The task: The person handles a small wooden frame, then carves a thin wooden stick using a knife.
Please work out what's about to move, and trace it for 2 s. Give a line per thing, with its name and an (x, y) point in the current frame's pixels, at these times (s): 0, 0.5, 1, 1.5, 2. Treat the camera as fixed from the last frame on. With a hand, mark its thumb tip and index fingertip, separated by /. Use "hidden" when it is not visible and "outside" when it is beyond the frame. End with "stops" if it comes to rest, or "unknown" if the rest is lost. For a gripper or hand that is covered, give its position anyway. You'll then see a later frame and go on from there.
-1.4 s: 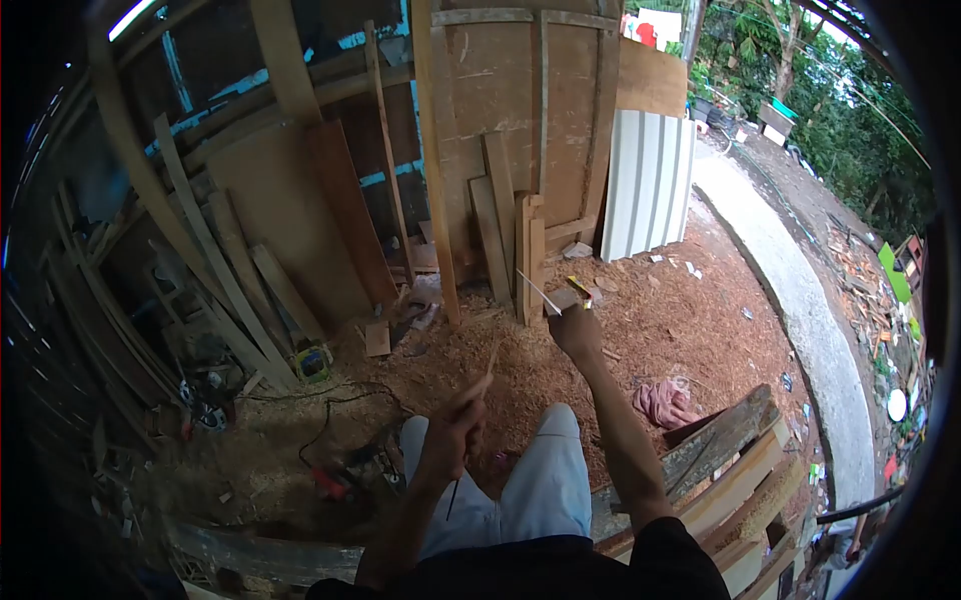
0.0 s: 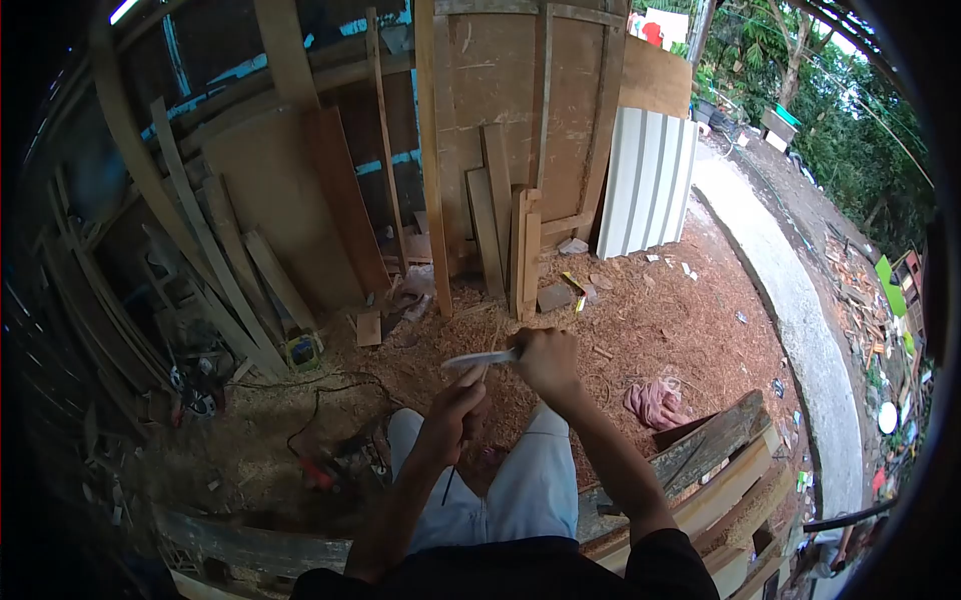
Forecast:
knife with silver blade: (494, 357) (558, 306) (509, 351) (506, 355) (489, 378)
thin wooden stick: (467, 424) (442, 423) (471, 437) stops
left hand: (480, 386)/(480, 357) (452, 393)/(458, 366) (479, 409)/(488, 378) (482, 419)/(489, 386) (479, 404)/(484, 377)
right hand: (513, 349)/(515, 347) (566, 321)/(571, 327) (525, 354)/(523, 351) (528, 358)/(531, 354) (505, 372)/(507, 371)

